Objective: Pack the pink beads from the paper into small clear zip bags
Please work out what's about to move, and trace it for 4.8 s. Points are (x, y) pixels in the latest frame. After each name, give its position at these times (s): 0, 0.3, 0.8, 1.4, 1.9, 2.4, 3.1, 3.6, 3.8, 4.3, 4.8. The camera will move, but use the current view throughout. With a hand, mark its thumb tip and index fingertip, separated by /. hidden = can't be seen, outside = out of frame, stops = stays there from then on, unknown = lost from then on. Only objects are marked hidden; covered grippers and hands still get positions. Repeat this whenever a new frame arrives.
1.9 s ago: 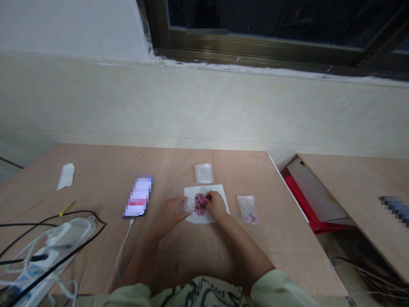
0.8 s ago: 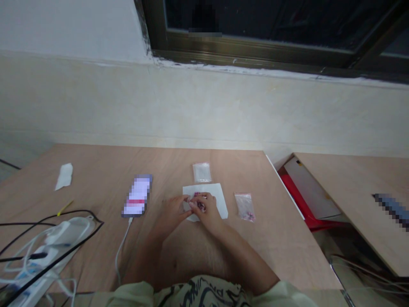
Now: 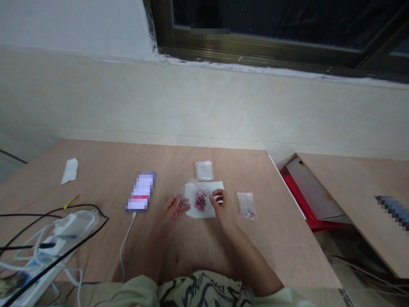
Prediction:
small clear zip bag: (187, 196) (184, 191) (187, 195) (196, 197) (198, 202) (199, 200) (200, 207) (199, 211) (199, 211) (197, 208) (195, 210)
left hand: (181, 200)/(183, 197) (175, 195)/(181, 197) (177, 199)/(182, 198) (186, 201)/(188, 198) (188, 202)/(190, 199) (189, 197)/(191, 197) (193, 202)/(194, 203) (194, 206)/(195, 209) (194, 207)/(194, 211) (189, 201)/(189, 206) (190, 206)/(190, 212)
right hand: (210, 196)/(210, 194) (205, 211)/(202, 210) (209, 207)/(207, 207) (206, 191)/(204, 192) (207, 193)/(205, 189) (207, 188)/(208, 191) (200, 201)/(202, 203) (200, 203)/(202, 206) (200, 205)/(201, 206) (205, 197)/(206, 202) (199, 205)/(201, 207)

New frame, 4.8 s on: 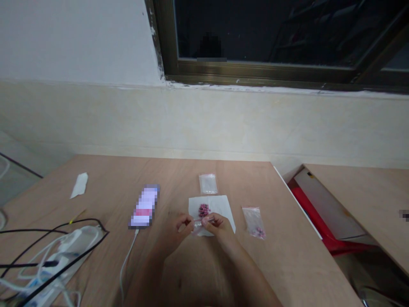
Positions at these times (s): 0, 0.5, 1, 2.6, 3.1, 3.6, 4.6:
small clear zip bag: (198, 227) (204, 229) (252, 218) (253, 223) stops
small clear zip bag: hidden hidden hidden (198, 221) (195, 236) (191, 238) (190, 233)
left hand: (194, 223)/(194, 229) (193, 215)/(195, 219) (181, 225)/(183, 228) (192, 230)/(186, 235) unknown
right hand: (203, 221)/(204, 224) (208, 221)/(208, 228) (259, 218)/(265, 217) (201, 226)/(204, 226) (197, 230)/(196, 235) (190, 232)/(192, 242) (199, 232)/(200, 243)

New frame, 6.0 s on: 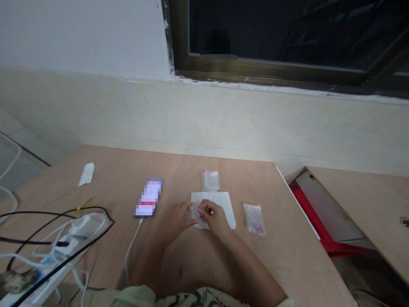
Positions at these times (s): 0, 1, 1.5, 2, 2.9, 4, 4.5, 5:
small clear zip bag: (195, 212) (187, 212) (189, 214) (185, 213) (182, 211) (190, 209) (190, 210) (187, 206)
left hand: (195, 220)/(193, 207) (189, 220)/(187, 205) (193, 217)/(192, 206) (182, 211)/(185, 208) (175, 210)/(179, 209) (186, 210)/(187, 210) (186, 209)/(188, 207) (176, 207)/(183, 205)
right hand: (200, 209)/(199, 211) (211, 203)/(211, 203) (191, 215)/(189, 212) (198, 209)/(197, 211) (210, 202)/(210, 202) (205, 202)/(204, 203) (199, 201)/(196, 207) (209, 213)/(210, 210)

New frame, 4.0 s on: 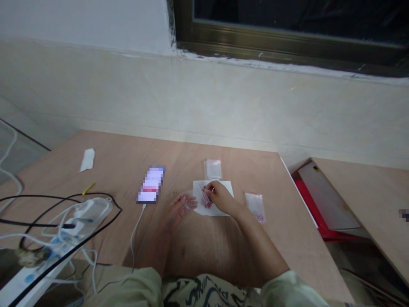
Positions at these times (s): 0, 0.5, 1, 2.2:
left hand: (188, 198)/(189, 198) (188, 196)/(189, 194) (177, 194)/(184, 192) (183, 197)/(188, 197)
right hand: (207, 190)/(206, 191) (201, 190)/(198, 195) (210, 201)/(211, 197) (218, 194)/(217, 195)

